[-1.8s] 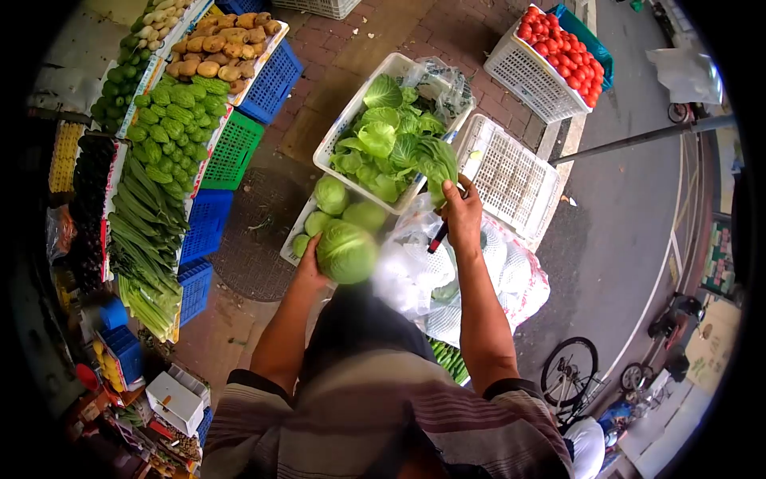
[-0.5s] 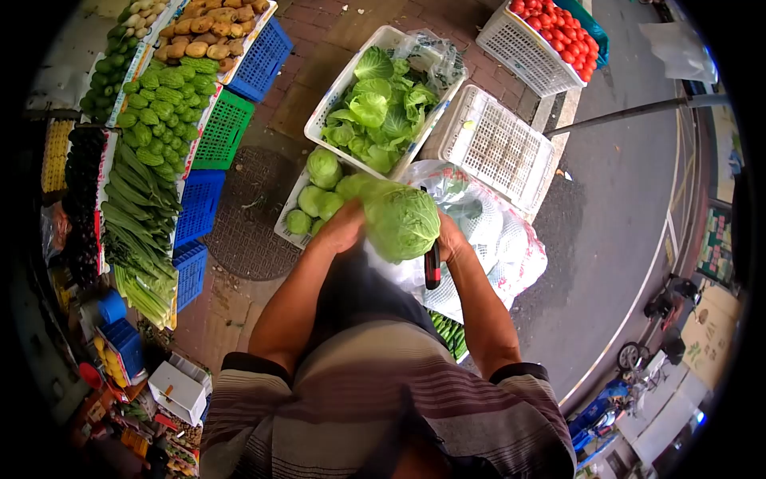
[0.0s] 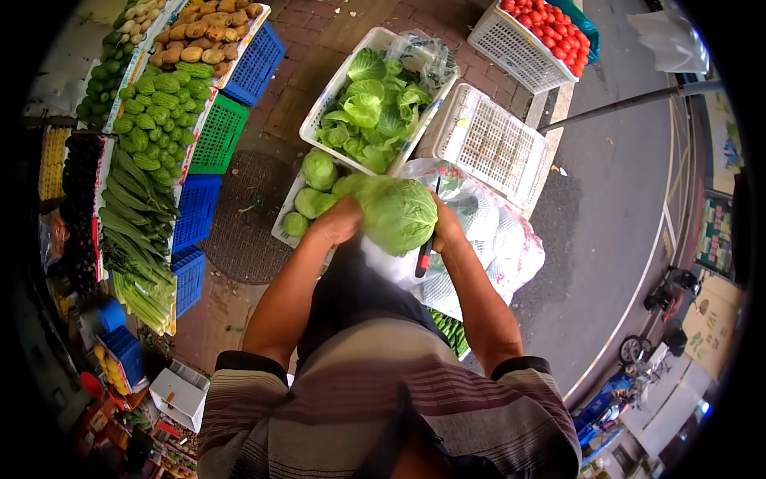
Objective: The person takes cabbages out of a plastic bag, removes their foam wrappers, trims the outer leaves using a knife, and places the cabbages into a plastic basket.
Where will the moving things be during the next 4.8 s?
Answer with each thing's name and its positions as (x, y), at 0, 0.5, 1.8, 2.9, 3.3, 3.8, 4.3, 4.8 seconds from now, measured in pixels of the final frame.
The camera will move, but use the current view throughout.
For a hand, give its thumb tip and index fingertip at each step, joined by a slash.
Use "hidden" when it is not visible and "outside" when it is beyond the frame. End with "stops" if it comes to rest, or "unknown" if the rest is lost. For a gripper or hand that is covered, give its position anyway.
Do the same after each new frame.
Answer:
green cabbage: (400, 214) (392, 217) (333, 253) (379, 307) (375, 305) (377, 308) (374, 311) (372, 292)
knife with black and red handle: (427, 242) (426, 208) (438, 201) (422, 303) (422, 302) (426, 284) (410, 283) (420, 298)
loose cabbage leaf: hidden hidden (433, 151) (395, 134) stops
loose cabbage leaf: hidden hidden hidden hidden hidden (405, 267) (377, 264) (398, 244)
left hand: (380, 198)/(390, 187) (368, 193)/(388, 196) (304, 231)/(328, 220) (380, 277)/(388, 287) (373, 277)/(385, 286) (376, 279)/(384, 285) (365, 295)/(379, 284) (364, 286)/(376, 263)
right hand: (426, 188)/(407, 195) (418, 214)/(425, 193) (453, 156)/(444, 160) (393, 280)/(388, 279) (401, 277)/(398, 278) (415, 283)/(419, 283) (401, 289)/(410, 277) (414, 266)/(413, 269)

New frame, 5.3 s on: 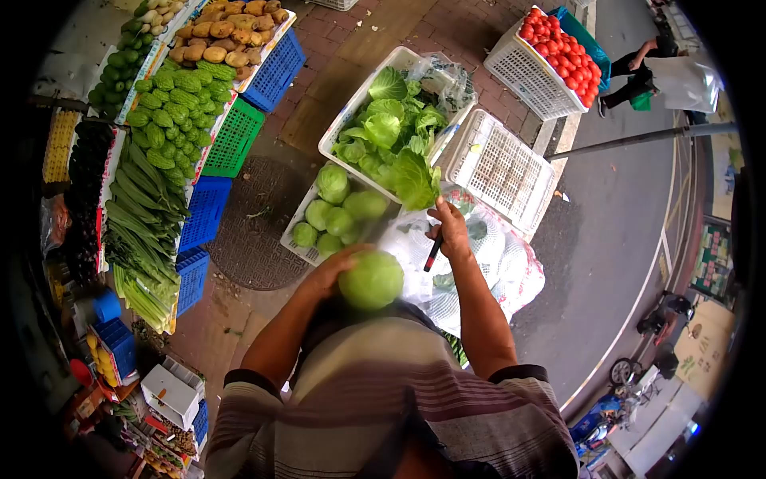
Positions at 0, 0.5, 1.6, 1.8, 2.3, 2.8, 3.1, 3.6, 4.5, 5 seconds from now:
green cabbage: (371, 280) (404, 219) (387, 213) (394, 217) (380, 218) (360, 178) (362, 178) (361, 178) (384, 180) (394, 210)
knife with black and red handle: (436, 245) (433, 244) (426, 248) (440, 229) (409, 234) (394, 188) (378, 178) (376, 179) (407, 170) (443, 199)
loose cabbage leaf: (414, 180) (402, 141) stops
left hand: (354, 262)/(372, 247) (374, 205)/(384, 207) (358, 191)/(389, 194) (366, 194)/(394, 202) (383, 221)/(365, 195) (367, 177)/(345, 163) (371, 177)/(347, 163) (371, 178)/(348, 164) (387, 192)/(372, 160) (381, 213)/(380, 184)
right hand: (438, 203)/(433, 209) (438, 209)/(417, 212) (424, 255)/(424, 238) (427, 231)/(431, 210) (399, 201)/(389, 212) (394, 197)/(395, 185) (383, 187)/(382, 173) (379, 186)/(380, 178) (401, 171)/(402, 171) (431, 200)/(436, 205)

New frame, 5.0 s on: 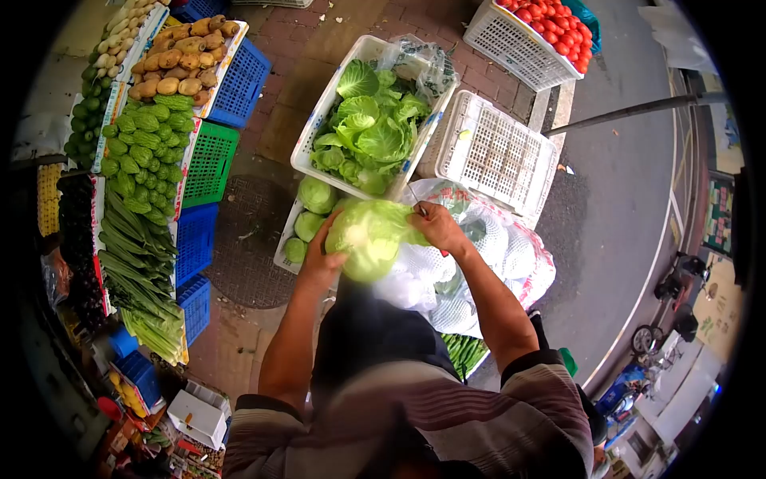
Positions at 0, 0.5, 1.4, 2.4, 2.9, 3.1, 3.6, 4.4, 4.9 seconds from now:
green cabbage: (364, 242) (345, 250) (354, 256) (372, 246) (325, 251) (317, 239) (329, 233) stops
knife with black and red handle: (425, 213) (460, 292) (465, 267) (420, 224) (416, 223) (422, 241) (439, 271) (455, 335) (454, 339)
clear plastic bag with red print: (473, 255) (473, 255) (473, 255) (473, 255) (473, 255) (473, 255) (473, 255) (455, 261) (456, 262)
loose cabbage leaf: (397, 220) (413, 250) (437, 165) (421, 171) (382, 139) (382, 139) (382, 139) hidden hidden
left hand: (345, 252)/(346, 211) (319, 259)/(351, 240) (314, 272)/(346, 255) (329, 249)/(348, 243) (296, 243)/(307, 242) (297, 225)/(302, 233) (323, 227)/(321, 231) (424, 272)/(419, 262) (443, 226)/(436, 217)
right hand: (411, 216)/(418, 221) (442, 290)/(448, 293) (462, 233)/(452, 228) (404, 197)/(408, 189) (406, 204)/(410, 200) (413, 224)/(418, 221) (429, 258)/(430, 259) (455, 323)/(453, 322) (459, 325)/(455, 324)

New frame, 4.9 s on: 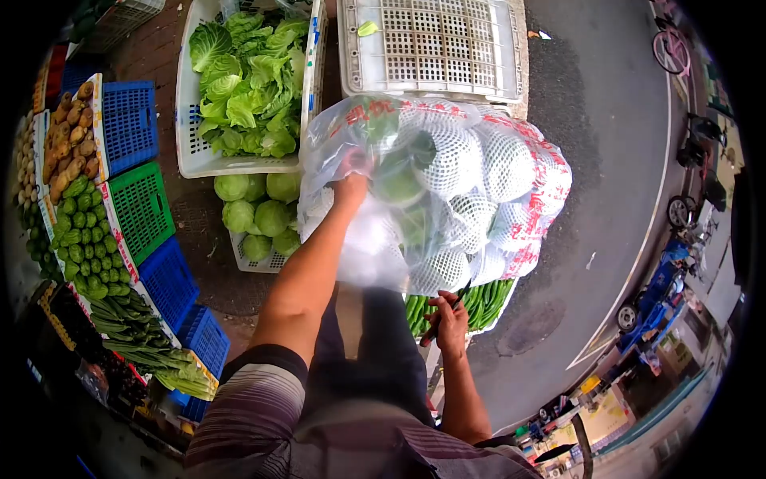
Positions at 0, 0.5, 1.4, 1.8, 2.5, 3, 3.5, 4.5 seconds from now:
knife with black and red handle: (442, 317) (408, 225) (421, 226) (436, 227) (434, 231) (427, 239) (424, 251) (429, 265)
clear plastic bag with red print: (431, 192) (433, 190) (433, 187) (439, 188) (446, 189) (449, 188) (446, 194) (434, 188)
left hand: (374, 162)/(361, 153) (386, 166)/(368, 159) (387, 167)/(377, 154) (415, 167)/(419, 149) (449, 173)/(434, 152) (450, 194)/(424, 158) (441, 210)/(416, 183) (388, 232)/(389, 226)
right hand: (442, 298)/(440, 292) (397, 229)/(400, 215) (414, 224)/(422, 209) (427, 219)/(429, 224) (428, 230)/(437, 213) (418, 244)/(431, 223) (418, 260)/(427, 238) (419, 268)/(431, 248)

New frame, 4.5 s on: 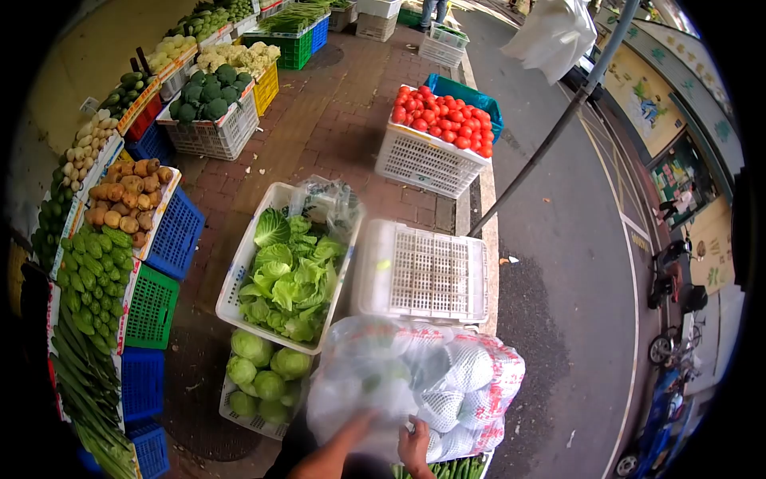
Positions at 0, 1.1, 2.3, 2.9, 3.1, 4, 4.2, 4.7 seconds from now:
green cabbage: hidden (371, 400) (303, 430) (267, 436) (273, 436) (282, 427) (277, 428) (320, 418)
knife with black and red handle: (410, 426) (422, 415) (467, 437) (367, 406) (350, 399) (378, 416) (382, 425) (365, 435)
white foam net wrapper: hidden (374, 396) (389, 425) (359, 400) (363, 398) (358, 394) (358, 394) hidden
left hand: (376, 412)/(377, 409) (349, 396)/(360, 395) (269, 410)/(304, 401) (231, 411)/(259, 409) (236, 414)/(268, 412) (246, 392)/(279, 394) (247, 393)/(280, 396) (265, 420)/(285, 409)
right hand: (403, 428)/(413, 415) (413, 410)/(415, 411) (461, 416)/(460, 421) (349, 417)/(352, 417) (348, 404)/(350, 402) (368, 414)/(371, 405) (365, 414)/(364, 409) (368, 398)/(340, 400)

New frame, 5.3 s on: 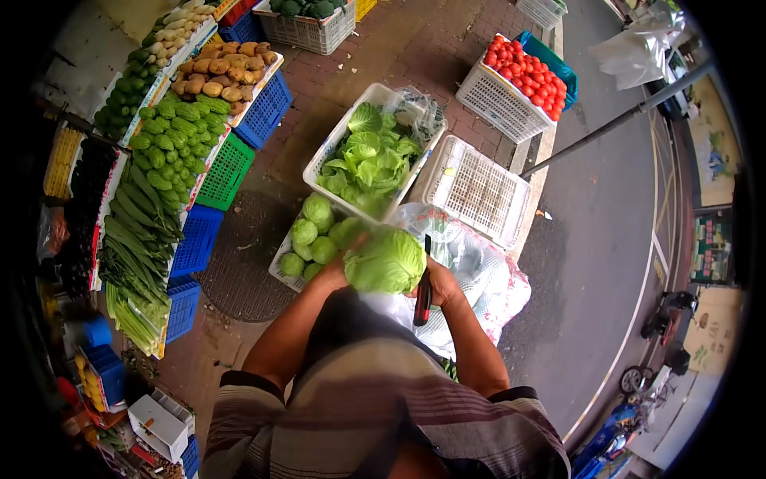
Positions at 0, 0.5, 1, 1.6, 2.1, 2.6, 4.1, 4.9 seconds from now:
green cabbage: (385, 260) (374, 277) (374, 275) (375, 288) (361, 271) (336, 215) (340, 209) (347, 198)
knife with black and red handle: (424, 285) (426, 295) (386, 246) (388, 246) (388, 239) (388, 210) (356, 203) (370, 193)
loose cabbage leaf: hidden hidden (360, 264) (365, 246) (379, 221) (362, 149) stops
left hand: (370, 257)/(372, 235) (357, 256)/(371, 254) (369, 255)/(377, 250) (365, 265)/(374, 267) (348, 246)/(362, 248) (317, 199)/(329, 206) (336, 196)/(331, 205) (339, 190)/(334, 193)
right hand: (422, 249)/(403, 261) (414, 264)/(407, 284) (385, 271)/(387, 251) (382, 256)/(389, 253) (382, 226)/(380, 234) (382, 192)/(377, 192) (359, 210)/(362, 209) (370, 202)/(372, 199)

